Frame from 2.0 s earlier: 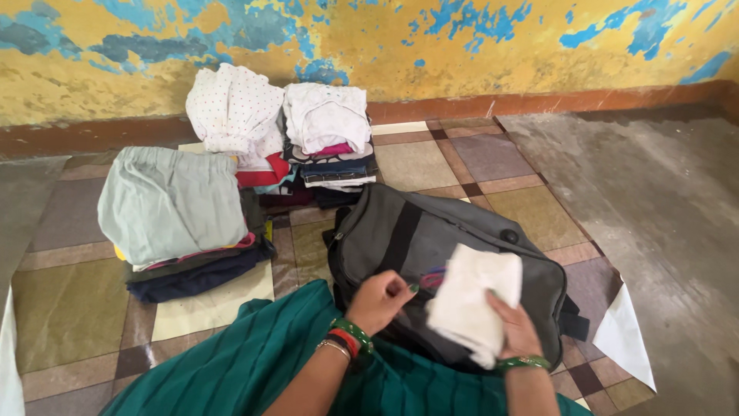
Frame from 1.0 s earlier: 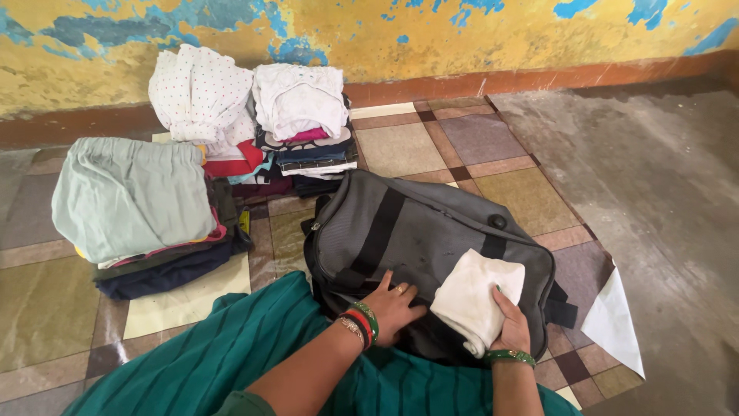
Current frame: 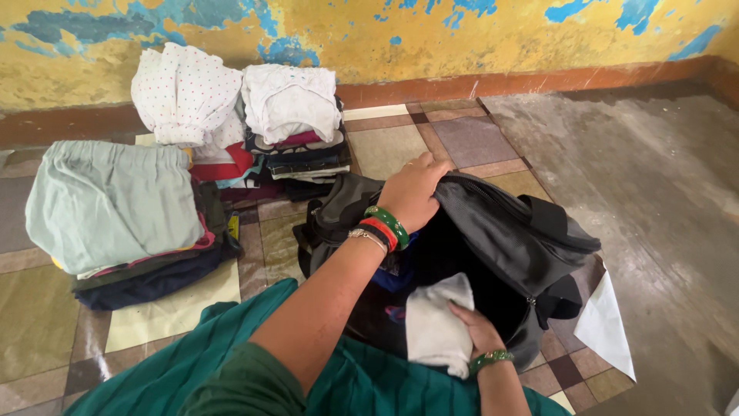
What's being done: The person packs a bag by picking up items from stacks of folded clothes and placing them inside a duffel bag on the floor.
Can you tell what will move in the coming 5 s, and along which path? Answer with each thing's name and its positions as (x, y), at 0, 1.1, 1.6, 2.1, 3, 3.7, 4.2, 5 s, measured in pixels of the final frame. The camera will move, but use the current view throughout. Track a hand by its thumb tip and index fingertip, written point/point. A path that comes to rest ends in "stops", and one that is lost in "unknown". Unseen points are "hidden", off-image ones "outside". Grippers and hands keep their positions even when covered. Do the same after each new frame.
gray duffel bag: (462, 260) (429, 261) (401, 272) (341, 268) (341, 268) (341, 268) (373, 259) (440, 253)
pale gray-green shorts: (113, 202) (113, 202) (113, 202) (118, 195) (168, 238) (299, 324) (440, 283) (407, 341)
left hand: (431, 194)/(448, 170) (414, 270)/(426, 254) (363, 302)/(362, 278) (118, 229)/(137, 237) (163, 249)/(179, 237) (291, 301)/(293, 268) (379, 311)/(381, 284) (408, 219)/(410, 210)
right hand: (450, 302)/(438, 304) (418, 323)/(421, 297) (408, 322)/(421, 291) (345, 294)/(362, 271) (310, 236)/(272, 248) (322, 308)/(317, 295) (459, 283)/(458, 272) (443, 349)/(421, 337)

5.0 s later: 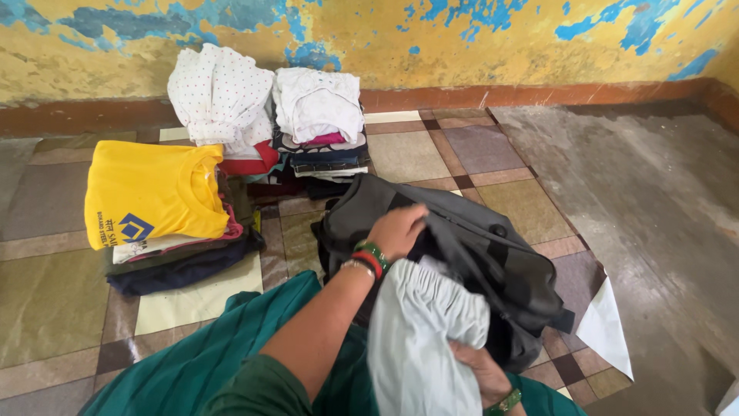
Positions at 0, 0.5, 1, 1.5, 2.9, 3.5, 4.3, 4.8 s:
gray duffel bag: (456, 254) (485, 251) (477, 230) (478, 236) (452, 257) (400, 233) stops
pale gray-green shorts: (425, 335) (416, 276) (422, 252) (455, 284) hidden hidden hidden hidden
yellow T-shirt: (156, 193) (156, 193) (156, 193) (156, 193) (156, 193) (156, 193) (155, 187) (200, 188)
left hand: (425, 222)/(426, 214) (452, 182)/(455, 177) (448, 168)/(454, 155) (460, 184)/(463, 177) (425, 282)/(427, 277) (298, 258)/(289, 238) (112, 186)/(107, 183) (126, 176)/(145, 158)
right hand: (454, 345)/(432, 334) (427, 273)/(416, 271) (413, 240)/(411, 240) (489, 283)/(505, 286) (438, 311)/(434, 294) (384, 286)/(396, 263) (287, 282)/(297, 255) (274, 213)/(287, 202)

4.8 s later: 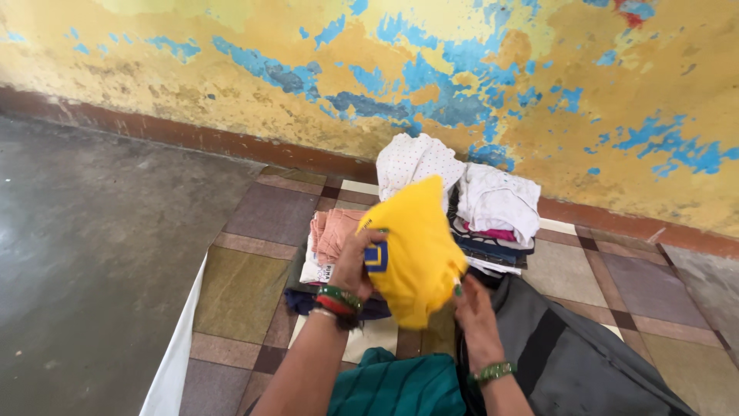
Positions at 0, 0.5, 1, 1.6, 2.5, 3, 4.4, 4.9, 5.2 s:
gray duffel bag: (560, 358) (560, 358) (560, 358) (560, 358) (590, 394) (600, 377) (579, 384) (613, 393) (660, 407)
yellow T-shirt: (413, 252) (449, 330) (486, 364) outside outside outside outside outside outside
left hand: (380, 231)/(391, 219) (403, 277)/(423, 274) (468, 350)/(472, 331) (531, 396)/(533, 379) outside outside outside (649, 356)/(649, 345) (698, 339)/(695, 333)
right hand: (458, 292)/(462, 282) (477, 308)/(459, 292) (519, 358)/(505, 345) (554, 410)/(542, 395) outside outside outside outside outside

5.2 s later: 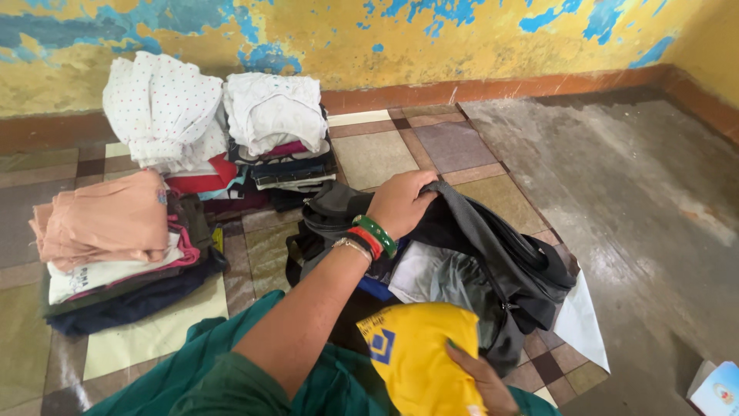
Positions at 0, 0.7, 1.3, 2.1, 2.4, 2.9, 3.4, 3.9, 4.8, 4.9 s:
gray duffel bag: (450, 254) (451, 227) (433, 207) (405, 174) (407, 178) (396, 195) (398, 232) (388, 266) (181, 237) (181, 237)
yellow T-shirt: (425, 358) (374, 288) (399, 274) (399, 296) (399, 298) (396, 296) (392, 294) hidden hidden hidden
left hand: (437, 193)/(437, 188) (425, 194)/(429, 185) (424, 200)/(427, 190) (406, 229)/(414, 217) (410, 232)/(417, 221) (394, 240)/(395, 232) (395, 253)/(396, 242) (383, 321)/(391, 309) (97, 263)/(91, 256) (71, 264)/(53, 260)
right hand: (454, 343)/(433, 333) (380, 255)/(381, 256) (342, 261)/(362, 232) (352, 257)/(367, 235) (351, 257)/(365, 237) (378, 274)/(386, 257) (399, 318)/(402, 291) (392, 328)/(390, 319) (250, 276)/(253, 256) (216, 259)/(220, 237)

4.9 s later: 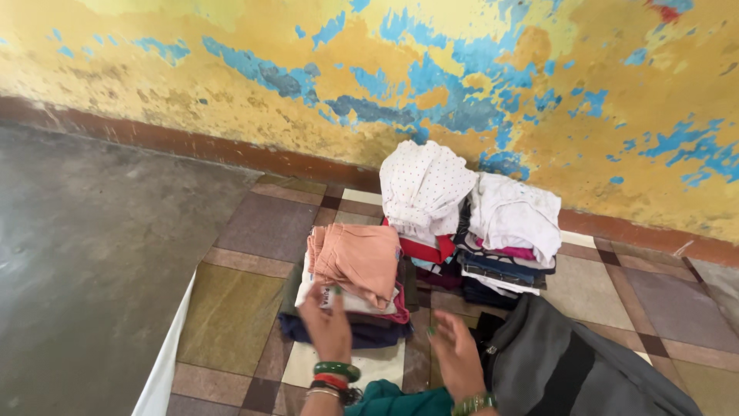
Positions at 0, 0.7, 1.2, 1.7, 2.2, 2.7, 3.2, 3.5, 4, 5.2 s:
gray duffel bag: (577, 370) (577, 370) (577, 370) (577, 370) (577, 370) (577, 370) (577, 370) outside outside outside
peach shorts: (356, 261) (378, 279) (430, 291) (429, 297) (422, 321) outside outside outside outside outside
white buttoned Puma shirt: (335, 298) (360, 323) (410, 334) (421, 295) stops
stack of pink, olive and navy clothes: (364, 325) (368, 349) (413, 364) stops
left hand: (341, 293)/(328, 283) (330, 305)/(309, 297) (383, 323)/(365, 303) (414, 314)/(429, 345) (401, 324)/(406, 308) (489, 403)/(500, 392) outside outside outside outside
right hand: (432, 336)/(438, 315) (425, 316)/(426, 322) (483, 328)/(495, 308) (455, 308)/(461, 318) (493, 343)/(460, 345) outside/(517, 405) outside outside outside outside

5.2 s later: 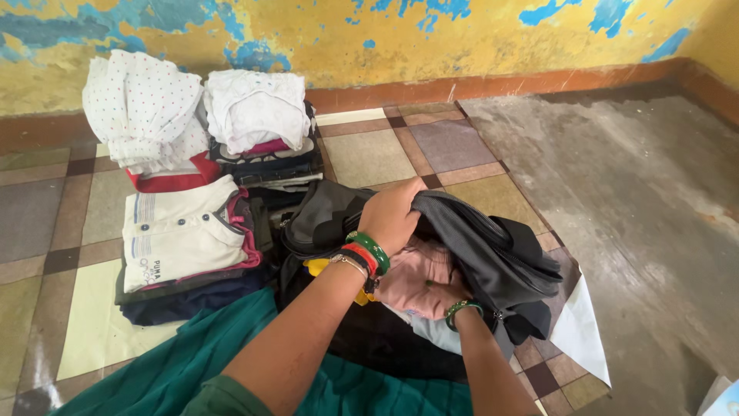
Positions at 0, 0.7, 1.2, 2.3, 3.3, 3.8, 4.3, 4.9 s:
gray duffel bag: (450, 260) (436, 261) (419, 264) (394, 244) stops
white buttoned Puma shirt: (185, 235) (185, 235) (185, 235) (194, 225) (177, 228) (218, 203) (164, 259) (219, 275)
left hand: (416, 207)/(424, 190) (417, 230)/(424, 212) (402, 273)/(407, 256) (158, 254)/(129, 259) (133, 261)/(124, 249) (90, 253)/(135, 241) (103, 264)/(140, 242) (150, 283)/(202, 258)
right hand: (426, 283)/(452, 270) (385, 289)/(401, 259) (390, 323)/(392, 306) (370, 317)/(385, 301) (143, 284)/(142, 222) (206, 204)/(209, 202) (112, 333)/(108, 259) (245, 275)/(254, 260)

